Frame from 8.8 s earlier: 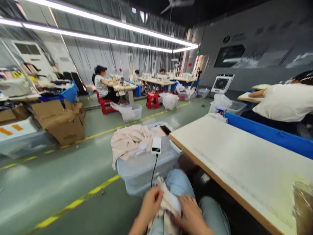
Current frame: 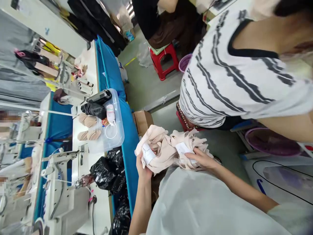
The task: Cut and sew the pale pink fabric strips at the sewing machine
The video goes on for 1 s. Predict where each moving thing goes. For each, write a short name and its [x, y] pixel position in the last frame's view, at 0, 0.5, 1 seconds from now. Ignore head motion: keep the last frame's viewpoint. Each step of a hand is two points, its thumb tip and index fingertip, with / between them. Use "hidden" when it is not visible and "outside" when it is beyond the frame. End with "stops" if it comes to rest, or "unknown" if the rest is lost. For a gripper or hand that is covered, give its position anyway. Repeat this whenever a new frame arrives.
bundle of short pale pink fabric strips: [188, 149] [159, 106] [155, 83]
bundle of long pale pink fabric pieces: [154, 150] [140, 115] [138, 96]
left hand: [144, 152]/[148, 147] [138, 114]/[139, 114] [134, 94]/[136, 96]
right hand: [187, 154]/[189, 156] [157, 116]/[157, 115] [154, 88]/[154, 91]

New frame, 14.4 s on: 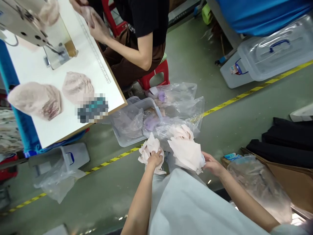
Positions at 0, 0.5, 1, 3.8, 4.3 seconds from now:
bundle of short pale pink fabric strips: [151, 153] [156, 151] [156, 152] [111, 151] [116, 149]
bundle of long pale pink fabric pieces: [187, 150] [196, 152] [179, 141] hidden hidden
clear plastic bag: [170, 128] [170, 128] [170, 128] [145, 143] [153, 137]
left hand: [163, 156]/[160, 153] [160, 156]/[160, 154] [160, 158]/[162, 154] [121, 150]/[119, 160] [118, 149]/[122, 150]
right hand: [203, 166]/[193, 159] [202, 159]/[200, 153] [176, 140]/[177, 137] unknown

